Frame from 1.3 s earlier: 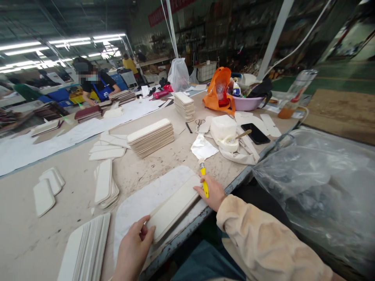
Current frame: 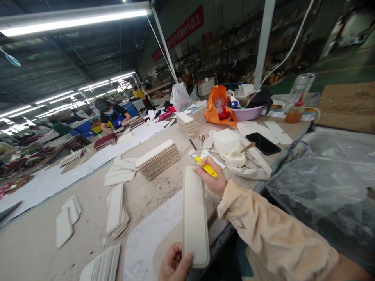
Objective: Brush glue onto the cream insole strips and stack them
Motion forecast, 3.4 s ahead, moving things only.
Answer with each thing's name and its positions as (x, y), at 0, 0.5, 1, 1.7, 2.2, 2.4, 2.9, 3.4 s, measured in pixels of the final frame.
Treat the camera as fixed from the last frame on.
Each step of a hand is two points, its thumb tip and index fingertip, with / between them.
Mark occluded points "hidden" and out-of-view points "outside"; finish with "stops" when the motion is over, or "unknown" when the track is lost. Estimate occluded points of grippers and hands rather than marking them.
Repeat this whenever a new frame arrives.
cream insole strip with beige backing: (195, 215) (194, 209) (194, 210) (196, 213) (196, 206) (197, 207) (197, 214) (180, 209)

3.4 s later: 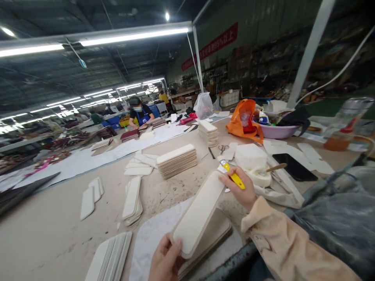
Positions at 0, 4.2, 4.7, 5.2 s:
yellow-handled glue brush: (233, 176) (284, 174) (278, 173) hidden
cream insole strip with beige backing: (199, 213) (175, 153) stops
right hand: (221, 178)/(230, 176) (276, 176)/(273, 177) (274, 175)/(268, 176) unknown

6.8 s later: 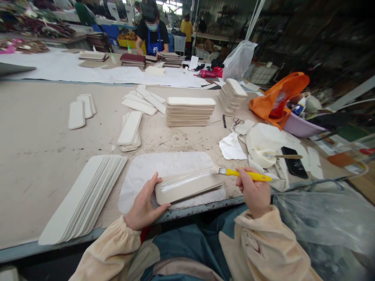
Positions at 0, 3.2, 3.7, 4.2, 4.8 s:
yellow-handled glue brush: hidden hidden hidden (246, 178) (228, 164)
cream insole strip: (71, 198) (46, 196) (137, 209) (207, 219) (190, 184)
left hand: (168, 202)/(158, 173) (41, 200)/(56, 199) unknown

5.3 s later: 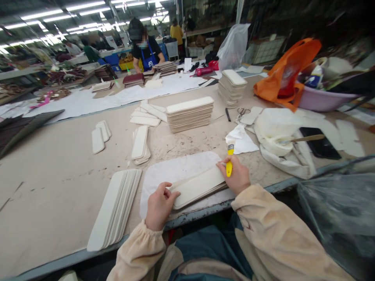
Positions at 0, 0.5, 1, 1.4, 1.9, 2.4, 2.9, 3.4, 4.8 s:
yellow-handled glue brush: (230, 161) (205, 180) (236, 168) (242, 163) (248, 157) (245, 140) (247, 141) (249, 139) (246, 133)
cream insole strip: (198, 186) (199, 187) (198, 186) (201, 185) (203, 184) (206, 175) (206, 178) (211, 172) (197, 167)
beige backing strip: (201, 187) (201, 187) (201, 187) (203, 187) (206, 185) (209, 177) (209, 179) (214, 174) (200, 167)
left hand: (177, 191)/(172, 187) (179, 191)/(175, 187) (180, 191)/(175, 187) (179, 191)/(176, 189) (181, 193)/(174, 192) (186, 192)/(189, 186) (191, 193)/(189, 184) (195, 197)/(192, 182) (178, 178)/(178, 172)
right hand: (219, 163)/(224, 163) (200, 193)/(202, 190) (226, 173)/(229, 170) (227, 167)/(236, 166) (231, 162)/(243, 160) (231, 145)/(242, 142) (233, 144)/(243, 142) (233, 145)/(244, 142) (232, 137)/(243, 136)

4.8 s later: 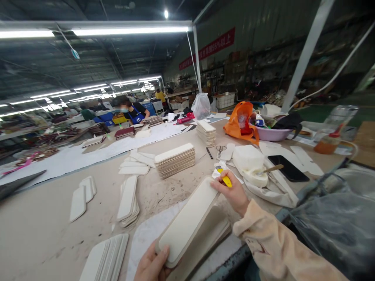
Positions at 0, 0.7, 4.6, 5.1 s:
yellow-handled glue brush: (224, 177) (195, 137) hidden hidden
cream insole strip: (189, 221) (172, 151) hidden hidden
beige backing strip: (190, 222) (172, 152) hidden hidden
left hand: (171, 241)/(170, 231) (156, 154)/(151, 151) unknown
right hand: (213, 182)/(223, 179) (189, 140)/(194, 137) unknown

